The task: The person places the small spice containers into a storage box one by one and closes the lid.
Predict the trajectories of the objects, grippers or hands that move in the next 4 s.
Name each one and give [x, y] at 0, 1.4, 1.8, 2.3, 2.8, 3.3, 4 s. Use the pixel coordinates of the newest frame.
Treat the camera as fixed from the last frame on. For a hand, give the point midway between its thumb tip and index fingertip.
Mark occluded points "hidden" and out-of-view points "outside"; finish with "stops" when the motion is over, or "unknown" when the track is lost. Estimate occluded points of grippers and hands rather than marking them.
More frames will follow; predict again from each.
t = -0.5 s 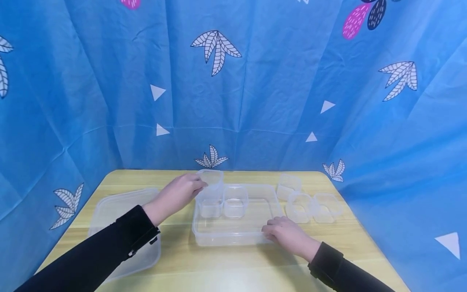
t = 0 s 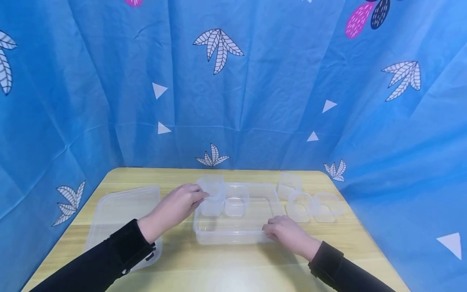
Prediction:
small clear plastic spice container: [212, 191] [211, 211] [211, 215] [210, 218] stops
left hand: [200, 200] [207, 221] [207, 224] [207, 227] [208, 230] stops

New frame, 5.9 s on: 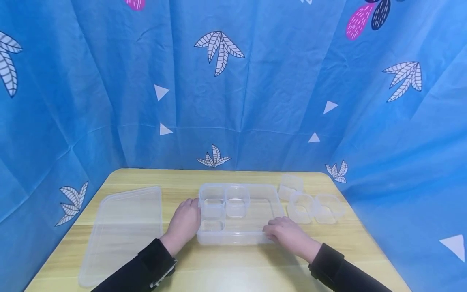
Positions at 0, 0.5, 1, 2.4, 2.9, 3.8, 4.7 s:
right hand: [263, 239] [263, 238] [260, 235] [289, 210] [291, 213] [293, 214] [290, 207]

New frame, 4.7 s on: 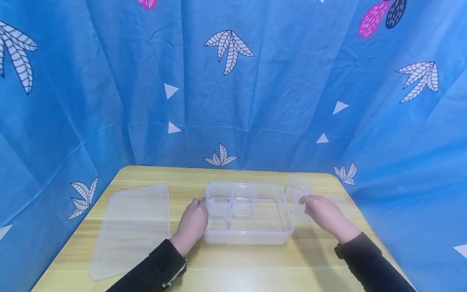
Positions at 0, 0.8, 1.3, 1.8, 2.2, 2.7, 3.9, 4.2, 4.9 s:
small clear plastic spice container: [304, 206] [298, 194] [289, 190] [279, 191] [274, 193] [271, 199] [267, 206] stops
right hand: [298, 208] [293, 195] [282, 193] [271, 195] [266, 196] [263, 201] [259, 209] stops

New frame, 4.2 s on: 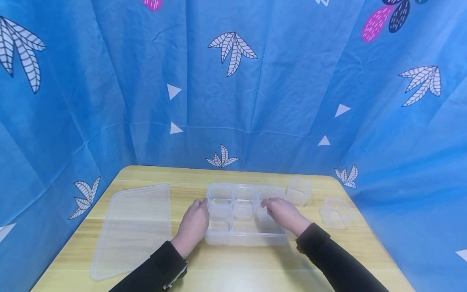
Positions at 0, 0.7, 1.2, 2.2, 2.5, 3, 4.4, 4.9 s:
right hand: [260, 210] [261, 207] [260, 206] [263, 206] [265, 204] [273, 197] [291, 191] [291, 191]

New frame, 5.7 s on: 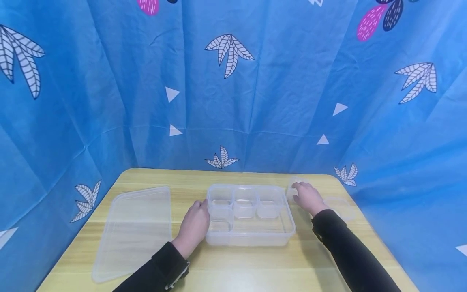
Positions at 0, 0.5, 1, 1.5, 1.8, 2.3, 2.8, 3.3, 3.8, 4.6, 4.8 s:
small clear plastic spice container: [298, 191] [298, 190] [297, 192] [297, 192] [299, 192] [298, 184] [295, 181] [286, 182] [277, 188] [261, 201] [257, 203]
right hand: [289, 192] [290, 192] [290, 195] [292, 193] [293, 190] [293, 182] [288, 181] [279, 184] [273, 190] [257, 204] [255, 206]

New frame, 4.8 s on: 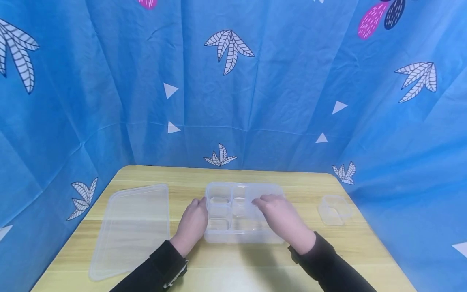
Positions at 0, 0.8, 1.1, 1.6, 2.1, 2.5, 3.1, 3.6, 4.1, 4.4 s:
small clear plastic spice container: [257, 202] [246, 213] [244, 216] [244, 218] stops
right hand: [254, 205] [243, 215] [242, 220] [241, 223] [240, 225] [239, 227] [239, 228] [239, 229] [239, 228] [240, 225]

